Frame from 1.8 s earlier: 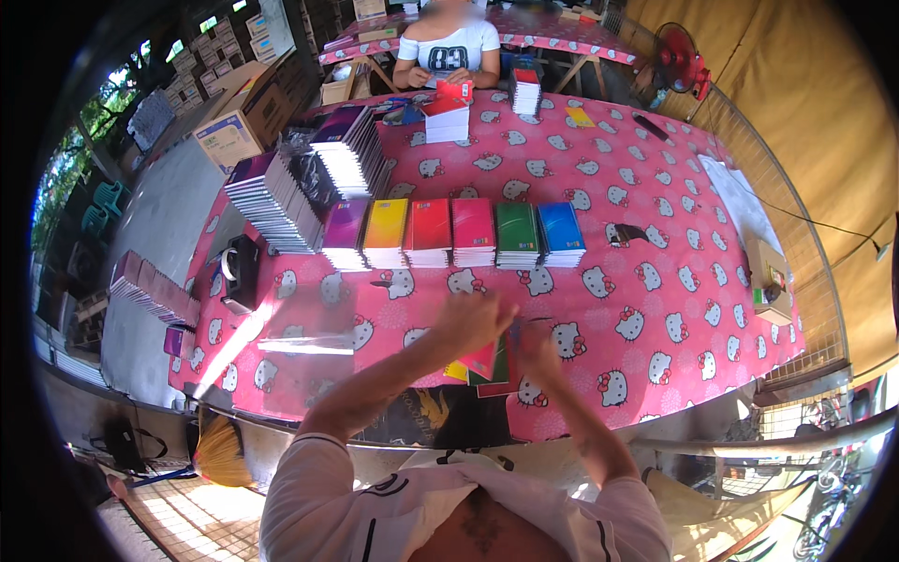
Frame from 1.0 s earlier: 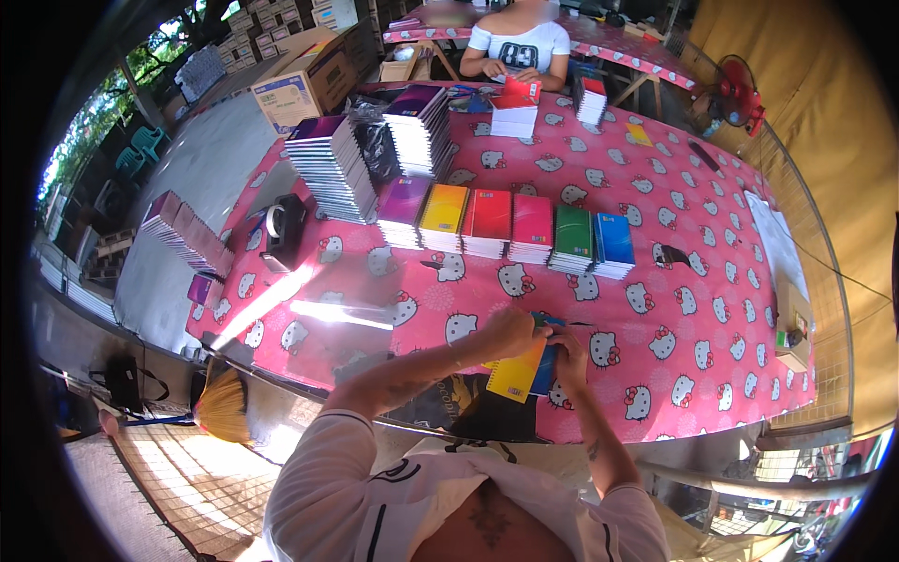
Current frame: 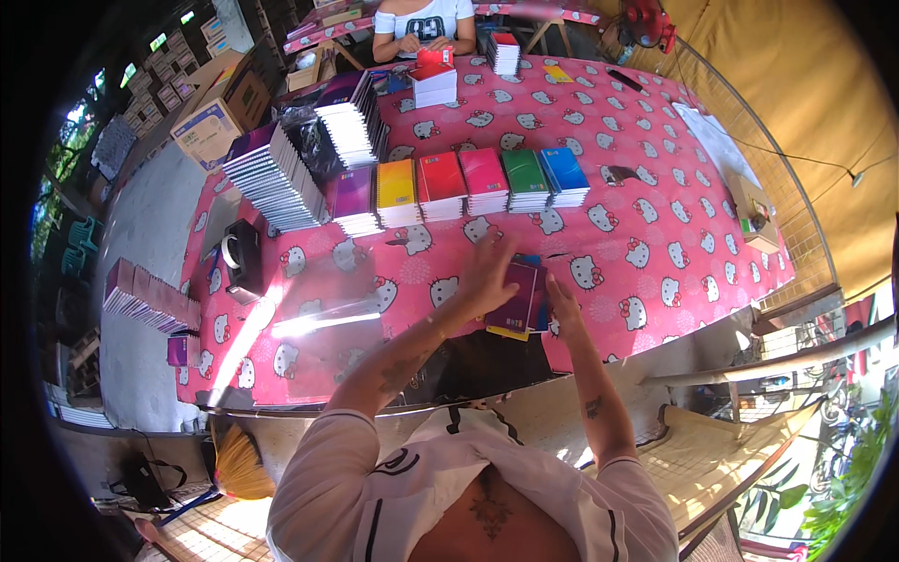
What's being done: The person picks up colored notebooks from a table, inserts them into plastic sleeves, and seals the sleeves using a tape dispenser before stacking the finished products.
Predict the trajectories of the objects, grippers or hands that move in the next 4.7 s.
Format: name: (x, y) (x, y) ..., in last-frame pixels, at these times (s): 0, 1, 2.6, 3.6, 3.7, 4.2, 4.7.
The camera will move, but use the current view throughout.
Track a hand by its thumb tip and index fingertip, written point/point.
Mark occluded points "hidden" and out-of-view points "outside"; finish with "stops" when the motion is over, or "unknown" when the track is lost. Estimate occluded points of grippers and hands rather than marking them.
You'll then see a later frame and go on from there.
stack of colored spiral notebooks: (517, 298) (443, 347) (323, 314) stops
clear plastic sheet: (329, 320) (329, 320) (329, 320) (320, 334) (321, 334) (310, 330) (311, 309)
left hand: (508, 277)/(511, 251) (459, 363)/(437, 305) (306, 302)/(305, 319) (314, 387)/(314, 383) (314, 387)/(314, 381) (294, 369)/(296, 361) (287, 292)/(289, 285)
right hand: (543, 274)/(534, 280) (445, 363)/(482, 305) (345, 313)/(360, 306) (370, 376)/(365, 367) (367, 373)/(365, 366) (361, 359)/(360, 350) (318, 359)/(312, 328)

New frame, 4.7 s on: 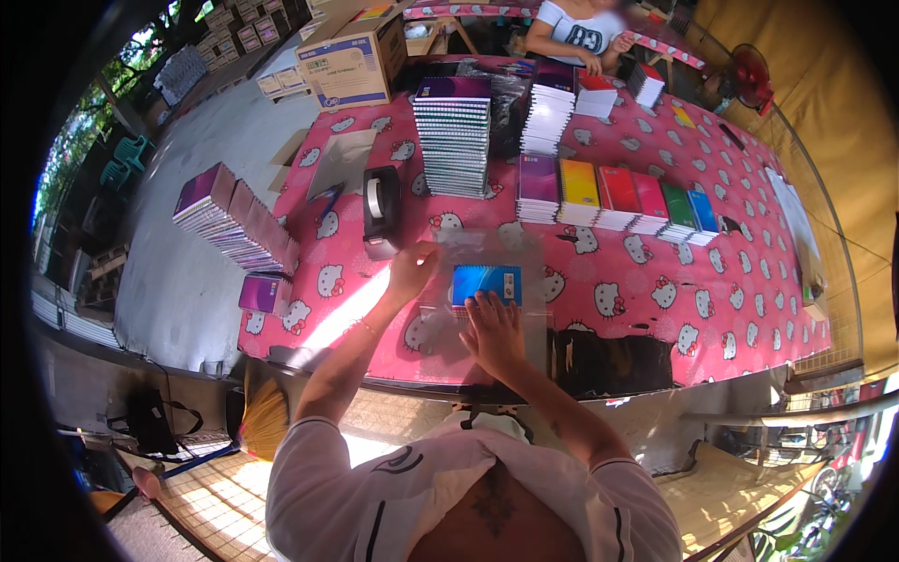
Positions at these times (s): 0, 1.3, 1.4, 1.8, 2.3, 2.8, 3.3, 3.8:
left hand: (443, 256)/(443, 250) (480, 299)/(484, 286) (480, 297)/(485, 283) (481, 312)/(483, 280) (366, 231)/(364, 233) (413, 265)/(412, 267) (479, 308)/(460, 302) (455, 293)/(458, 278)
right hand: (467, 335)/(472, 301) (470, 327)/(473, 299) (475, 321)/(480, 291) (497, 311)/(494, 285) (497, 317)/(493, 291) (503, 318)/(502, 295) (488, 312)/(489, 288) (513, 238)/(509, 255)

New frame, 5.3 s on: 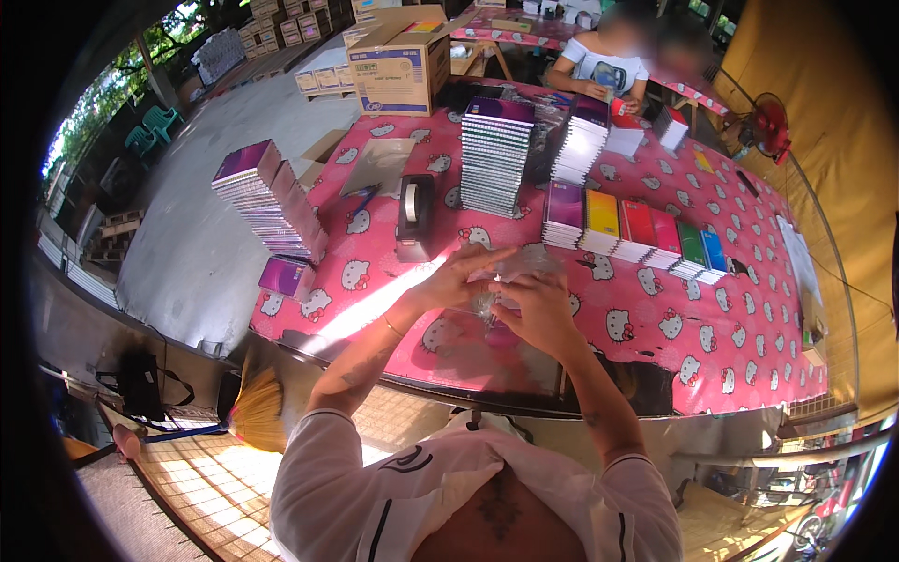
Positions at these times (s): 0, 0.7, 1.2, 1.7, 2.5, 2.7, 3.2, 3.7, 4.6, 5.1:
stack of colored spiral notebooks: (503, 309) (513, 313) (514, 314) (509, 317) (512, 311) (515, 306) (508, 306) (526, 303) (512, 325) (520, 325)
clear plastic sheet: (508, 285) (515, 292) (517, 297) (512, 303) (503, 302) (509, 298) (509, 297) (528, 299) (495, 303) (521, 304)
left hand: (492, 293)/(505, 279) (527, 285)/(517, 238) (506, 312)/(515, 285) (514, 286)/(508, 271) (398, 249)/(396, 252) (448, 250)/(437, 250) (510, 273)/(508, 271) (514, 317)/(493, 286) (459, 284)/(463, 276) (501, 306)/(506, 298)
right hand: (498, 309)/(502, 286) (521, 296)/(524, 260) (526, 309)/(525, 288) (520, 293)/(524, 267) (523, 288)/(528, 266) (524, 289)/(529, 268) (528, 288)/(535, 269) (533, 318)/(516, 303) (503, 327)/(510, 306) (546, 296)/(545, 268)

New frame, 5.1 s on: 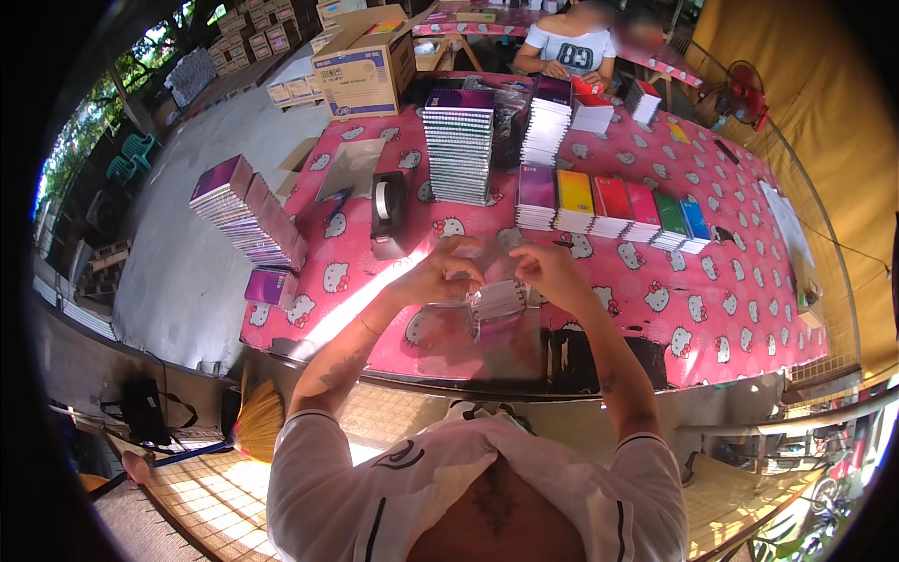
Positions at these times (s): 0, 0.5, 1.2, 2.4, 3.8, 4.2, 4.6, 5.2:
stack of colored spiral notebooks: (499, 309) (496, 314) (497, 313) (489, 311) (281, 283) (256, 278) (248, 279) (248, 279)
clear plastic sheet: (497, 288) (495, 300) (495, 303) (476, 303) (281, 283) (256, 278) (248, 279) (248, 279)
left hand: (477, 292)/(481, 284) (503, 287)/(505, 251) (483, 311)/(486, 281) (378, 230)/(377, 229) (274, 296)/(286, 299) (276, 296)/(247, 275) (496, 230)/(478, 203) (669, 261)/(679, 248)
right hand: (522, 279)/(519, 250) (498, 336)/(492, 306) (507, 310)/(500, 292) (501, 294)/(500, 274) (497, 281)/(491, 267) (526, 311)/(522, 302) (647, 282)/(658, 264) (682, 305)/(683, 299)

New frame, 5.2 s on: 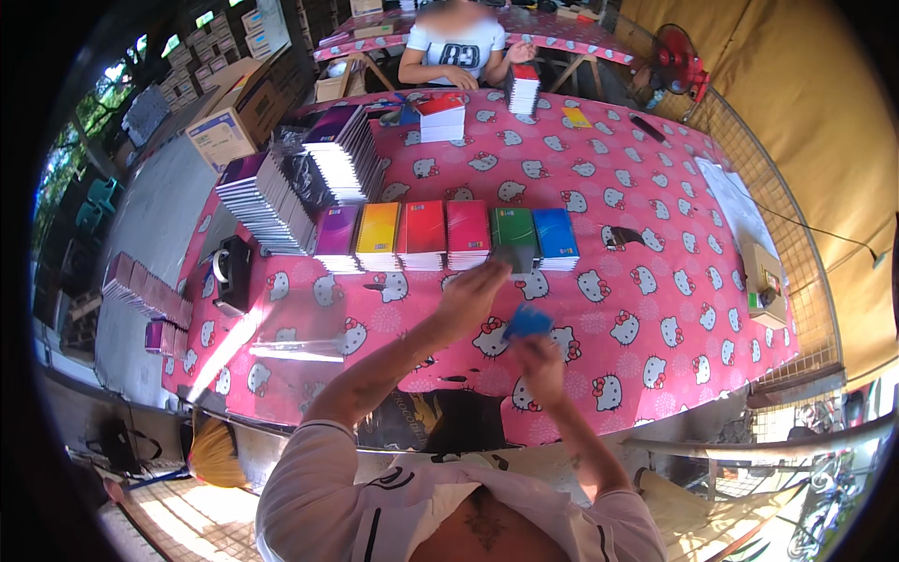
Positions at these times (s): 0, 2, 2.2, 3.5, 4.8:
stack of colored spiral notebooks: (528, 326) (475, 371) (494, 363) (474, 364) (209, 389)
yellow notebook: (378, 226) (395, 260) (480, 350) hidden hidden
green notebook: hidden (488, 328) (502, 354) hidden hidden
left hand: (492, 295)/(503, 276) (391, 303)/(399, 282) (462, 383)/(473, 370) (484, 345)/(505, 339) (222, 402)/(207, 381)
right hand: (525, 344)/(525, 336) (499, 349)/(497, 338) (518, 367)/(518, 360) (518, 328)/(517, 324) (212, 401)/(210, 357)

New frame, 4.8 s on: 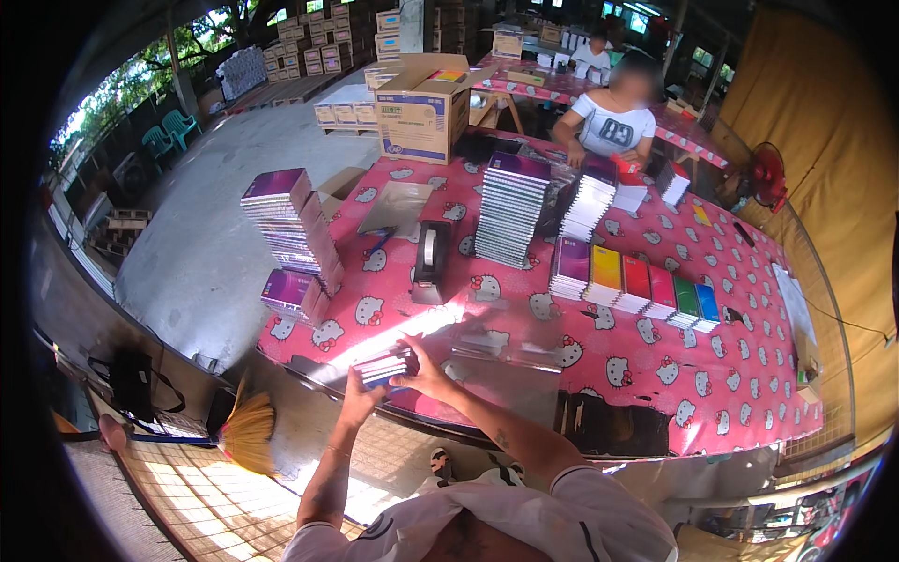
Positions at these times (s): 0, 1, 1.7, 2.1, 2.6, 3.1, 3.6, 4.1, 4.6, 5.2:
stack of colored spiral notebooks: (385, 367) (390, 363) (457, 356) (518, 356) (512, 352) stops
clear plastic sheet: (506, 358) (506, 358) (506, 358) (506, 358) (506, 358) (510, 369) (513, 357) (513, 349) (526, 334) (522, 335)
left hand: (389, 385)/(371, 356) (412, 368)/(368, 313) (452, 340)/(438, 340) (519, 342)/(489, 347) (474, 325)/(471, 334) (461, 411)/(462, 405) (458, 360)/(466, 355) (462, 340)/(465, 337) (519, 313)/(520, 309) (518, 305)/(517, 303)
right hand: (388, 381)/(398, 332) (388, 377)/(397, 343) (521, 382)/(535, 340) (538, 377)/(553, 347) (544, 359)/(536, 355) (526, 414)/(524, 409) (548, 388)/(550, 385) (484, 391)/(496, 361) stops

